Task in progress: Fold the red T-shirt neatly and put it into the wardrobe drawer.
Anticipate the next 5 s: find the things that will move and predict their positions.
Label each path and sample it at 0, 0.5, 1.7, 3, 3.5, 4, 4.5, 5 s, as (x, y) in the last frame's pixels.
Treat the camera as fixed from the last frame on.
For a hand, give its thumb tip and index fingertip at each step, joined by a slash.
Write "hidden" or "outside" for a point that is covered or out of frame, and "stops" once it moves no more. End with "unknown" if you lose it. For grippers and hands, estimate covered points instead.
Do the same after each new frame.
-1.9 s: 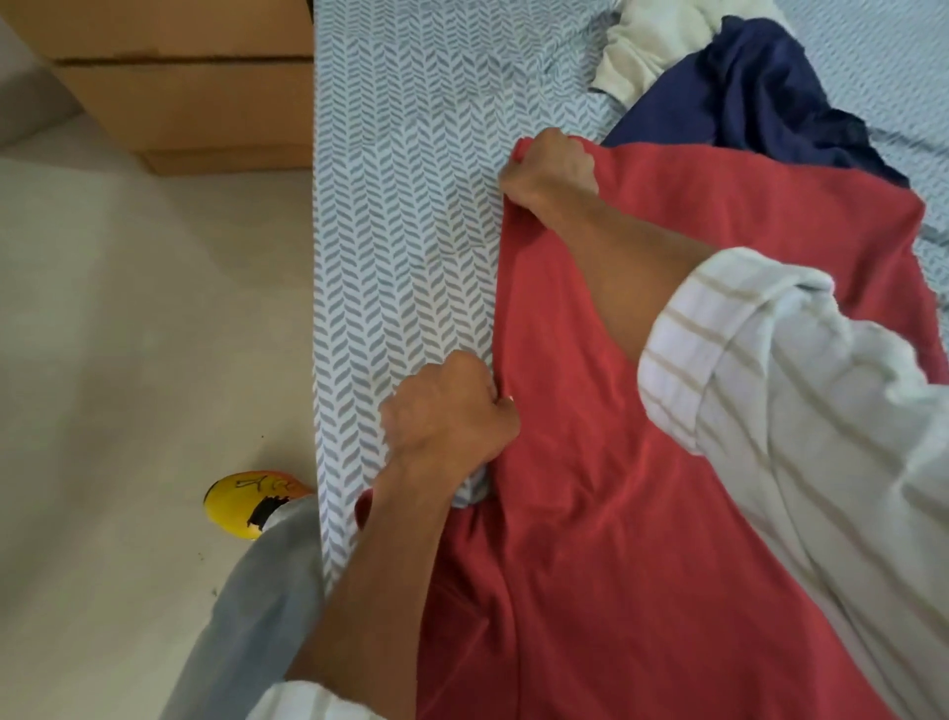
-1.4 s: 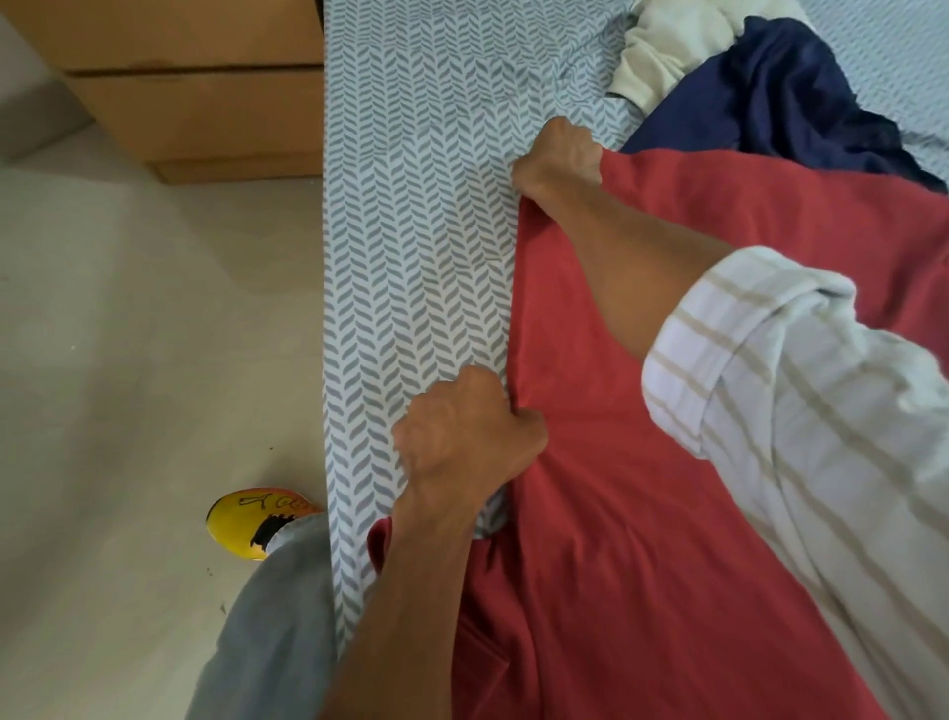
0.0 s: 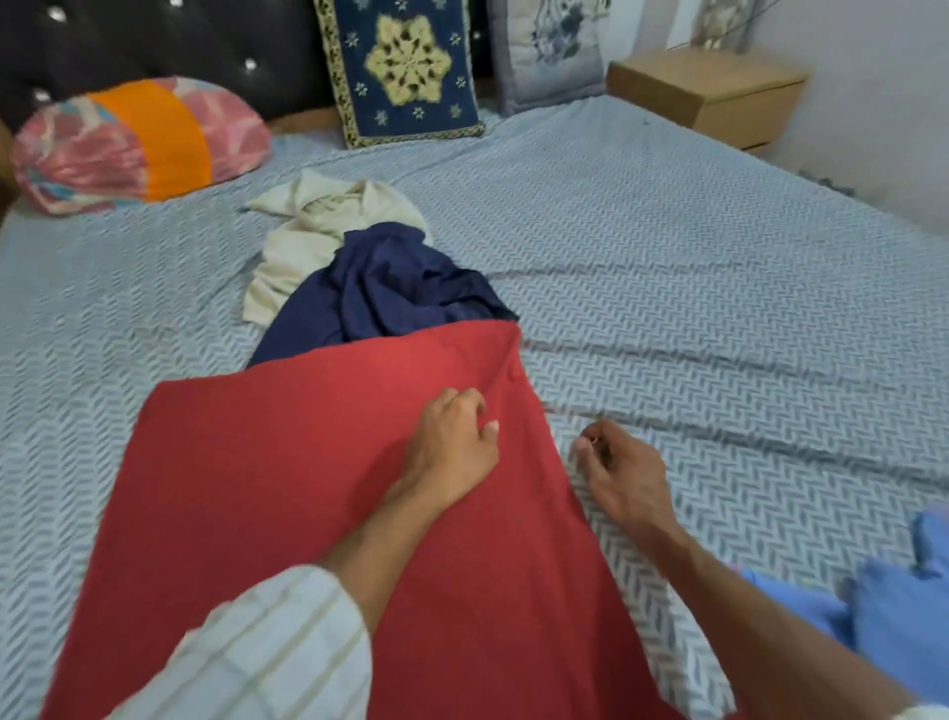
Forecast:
red polo T-shirt: (400, 594) (428, 559) outside outside outside outside outside outside
left hand: (491, 422)/(483, 414) (519, 328)/(506, 329) (428, 592)/(431, 504) outside outside outside outside outside
right hand: (581, 445)/(585, 453) (580, 434)/(581, 440) (557, 490)/(570, 456) outside outside outside outside outside

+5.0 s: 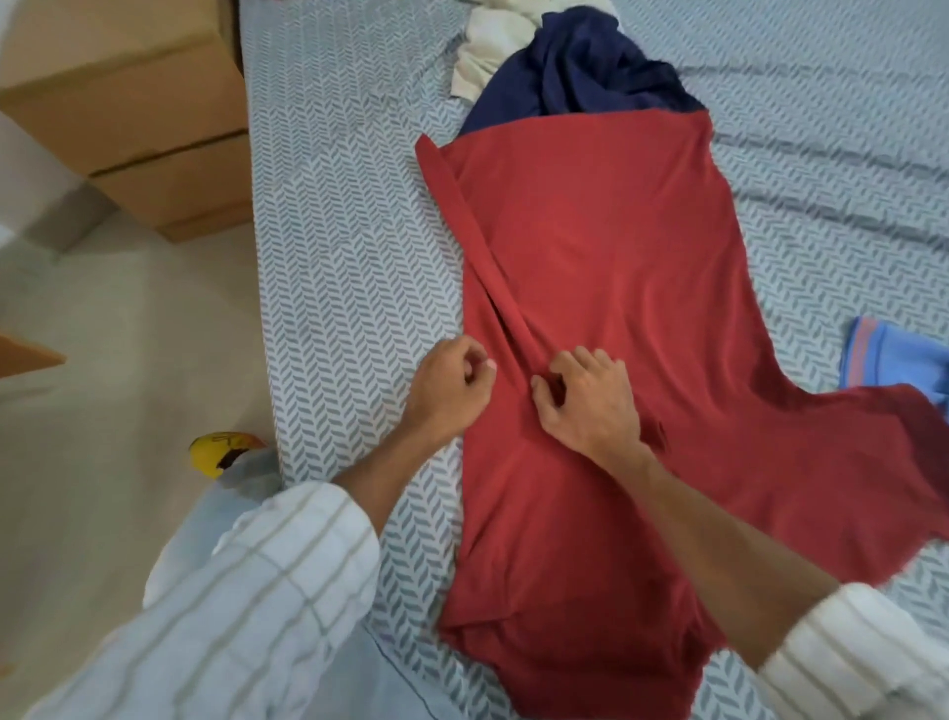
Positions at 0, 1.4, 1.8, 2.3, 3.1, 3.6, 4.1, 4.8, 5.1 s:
red polo T-shirt: (630, 379) (610, 339) (611, 368) (614, 396) (623, 399) (629, 408) (609, 373) (593, 385) (591, 385)
left hand: (488, 363)/(485, 363) (541, 128)/(535, 152) (473, 328)/(455, 338) (512, 648)/(484, 587) (484, 689)/(460, 687) outside/(455, 698) (651, 556)/(641, 552) (554, 489)/(548, 479) (582, 488)/(581, 445)
right hand: (541, 381)/(558, 384) (550, 381)/(564, 389) (550, 380)/(562, 387) (608, 469)/(629, 440) (649, 466)/(669, 415) (697, 436)/(724, 414) outside (603, 564)/(591, 501) (724, 595)/(708, 520)

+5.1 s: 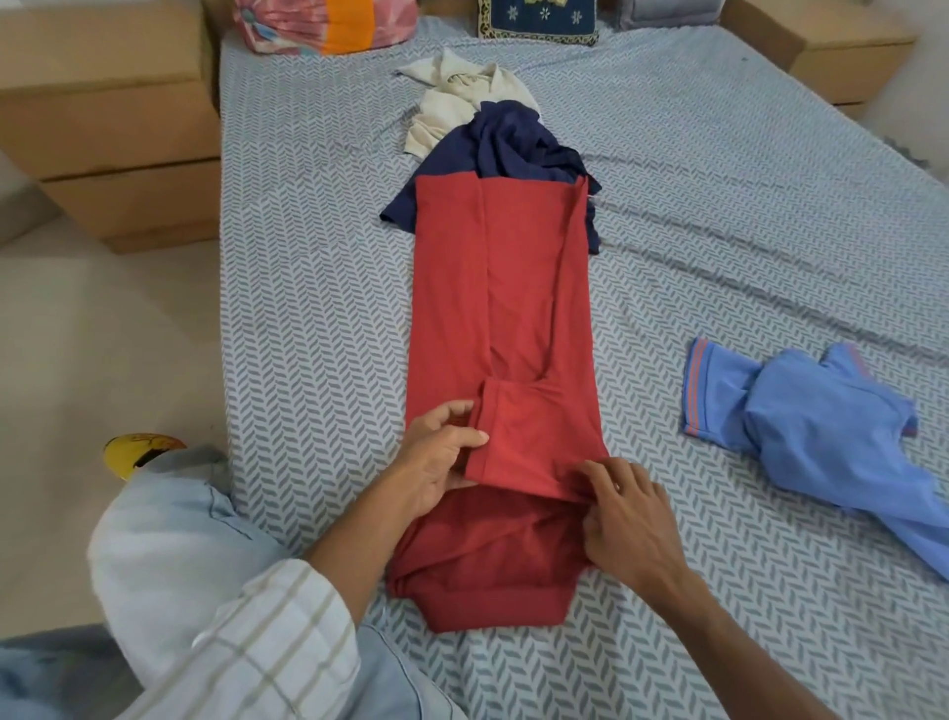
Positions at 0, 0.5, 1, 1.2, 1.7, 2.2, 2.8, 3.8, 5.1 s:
red polo T-shirt: (501, 371) (495, 365) (495, 371) (497, 365) (496, 383) (497, 397) (498, 394) (491, 386) (488, 381)
left hand: (488, 441)/(488, 409) (453, 424)/(455, 389) (446, 475)/(450, 449) (493, 413)/(494, 392) (514, 397)/(508, 385) (508, 405)/(498, 393) (499, 401)/(481, 392) (496, 427)/(464, 421) (447, 500)/(422, 446)
right hand: (594, 528)/(584, 474) (597, 523)/(577, 473) (614, 550)/(597, 504) (597, 487)/(591, 464) (514, 326)/(540, 273) (559, 214)/(570, 190) (506, 194)/(510, 191) (528, 472)/(540, 418) (607, 471)/(605, 475)

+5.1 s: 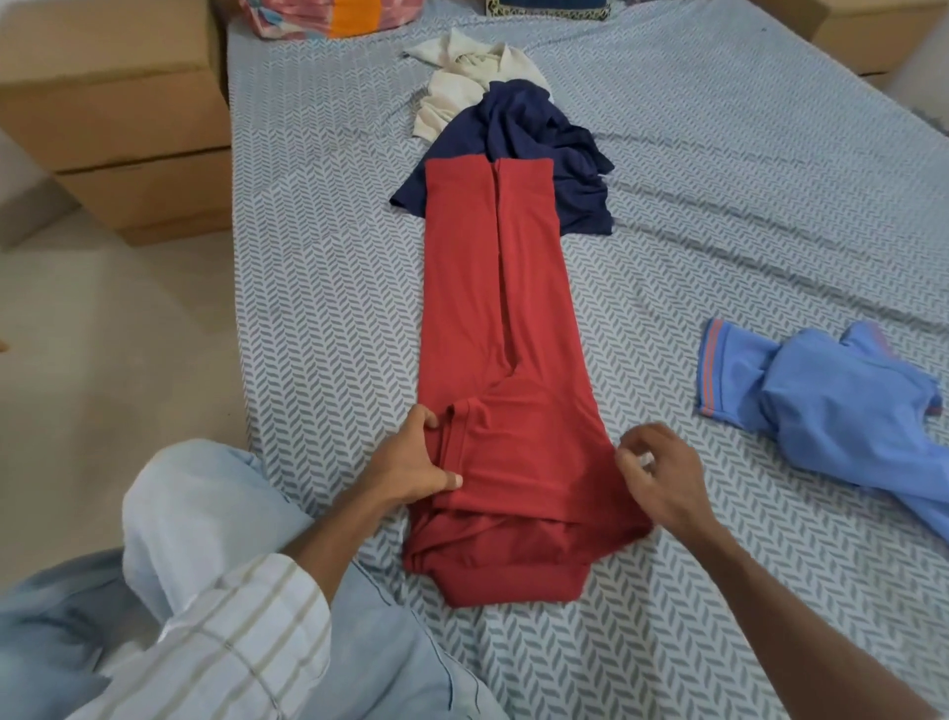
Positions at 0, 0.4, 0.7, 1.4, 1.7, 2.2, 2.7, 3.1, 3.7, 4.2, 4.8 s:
red polo T-shirt: (501, 364) (504, 373) (504, 373) (507, 323) (498, 306) (499, 327) (502, 345) (501, 337) (501, 371) (516, 461) (518, 473)
left hand: (462, 480)/(436, 429) (436, 352)/(425, 348) (438, 253)/(427, 254) (444, 163)/(434, 172) (448, 170)/(437, 160) (403, 277)/(412, 240) (442, 222)/(425, 239) (444, 228)/(434, 233) (434, 241)/(439, 212) (400, 480)/(423, 466) (393, 546)/(419, 543)
right hand: (622, 451)/(620, 455) (552, 296)/(564, 294) (533, 222)/(552, 212) (535, 169)/(544, 173) (547, 167)/(551, 163) (584, 265)/(580, 262) (549, 227)/(556, 236) (548, 227)/(555, 238) (578, 232)/(573, 205) (635, 489)/(624, 468) (632, 565)/(630, 551)

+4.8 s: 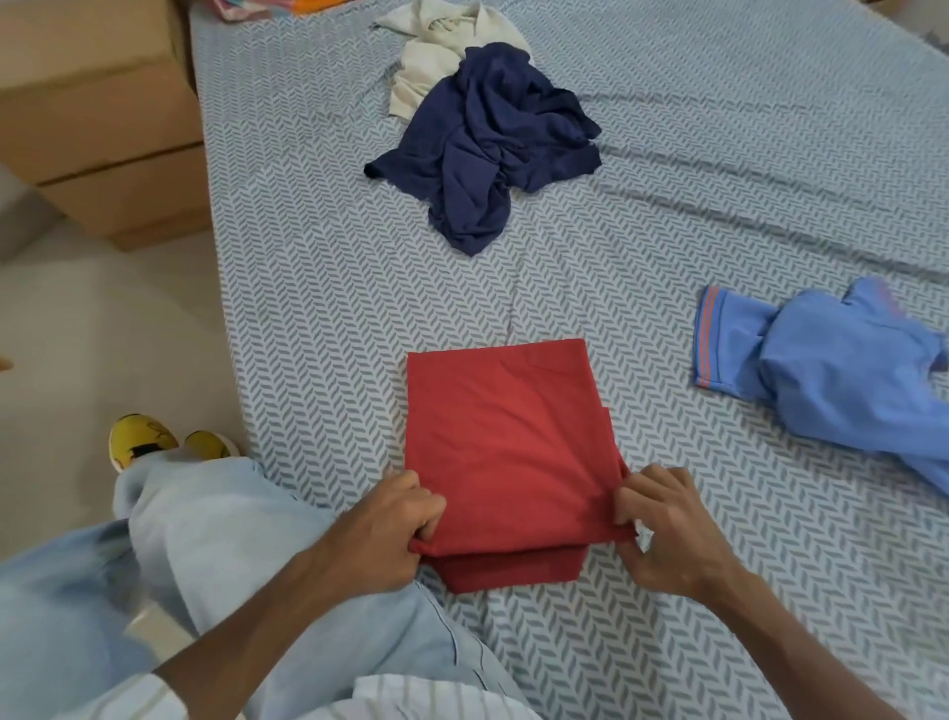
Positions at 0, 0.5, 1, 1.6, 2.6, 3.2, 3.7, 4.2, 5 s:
red polo T-shirt: (512, 460) (510, 462) (510, 455) (450, 381) (388, 395) (409, 431) (414, 424) (413, 425) (344, 457)
left hand: (391, 540)/(415, 537) (475, 431)/(458, 376) (467, 433)/(411, 409) (403, 387)/(395, 354) (341, 484)/(352, 452) (320, 426)/(311, 411) (306, 378)/(311, 384) (360, 397)/(352, 388) (254, 397)/(233, 346)
right hand: (627, 544)/(625, 531) (531, 401)/(541, 349) (559, 407)/(597, 390) (520, 364)/(503, 338) (469, 449)/(462, 395) (500, 372)/(503, 359) (483, 347)/(495, 354) (443, 387)/(466, 373) (432, 381)/(415, 344)

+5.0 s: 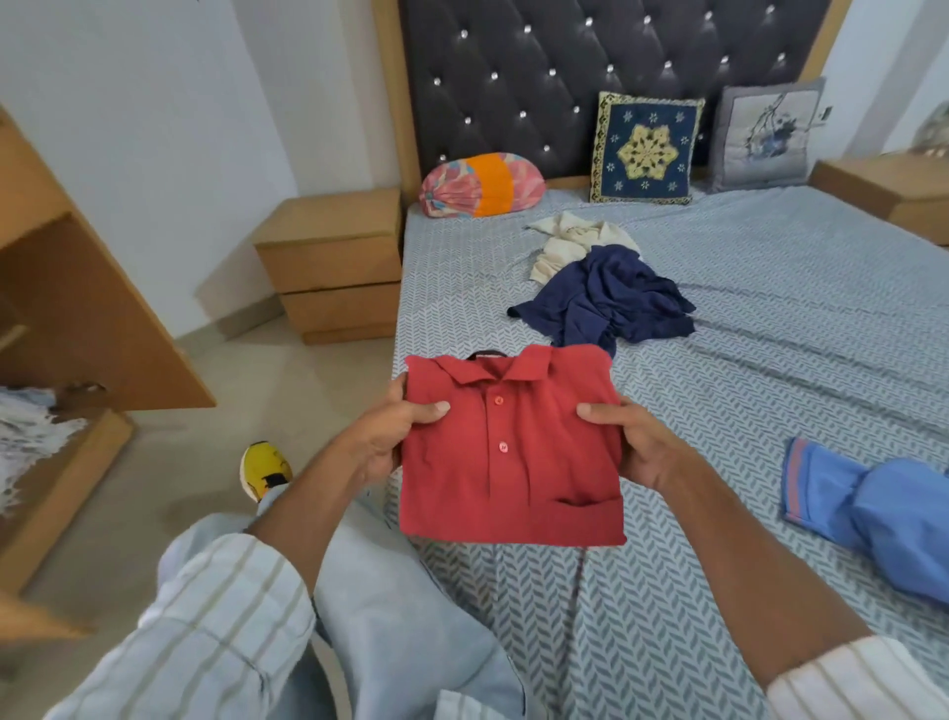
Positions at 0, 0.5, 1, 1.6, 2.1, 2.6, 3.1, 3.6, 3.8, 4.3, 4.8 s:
red polo T-shirt: (512, 448) (453, 404) (333, 377) (249, 331) (91, 101) outside outside outside stops
left hand: (451, 412)/(443, 382) (398, 385)/(396, 363) (284, 364)/(288, 350) (190, 318)/(208, 316) (1, 79)/(16, 77) outside outside outside outside outside outside
right hand: (571, 419)/(558, 400) (504, 381)/(494, 353) (364, 353)/(358, 338) (280, 303)/(285, 301) (121, 36)/(135, 56) outside outside outside outside outside (69, 125)/(79, 125)

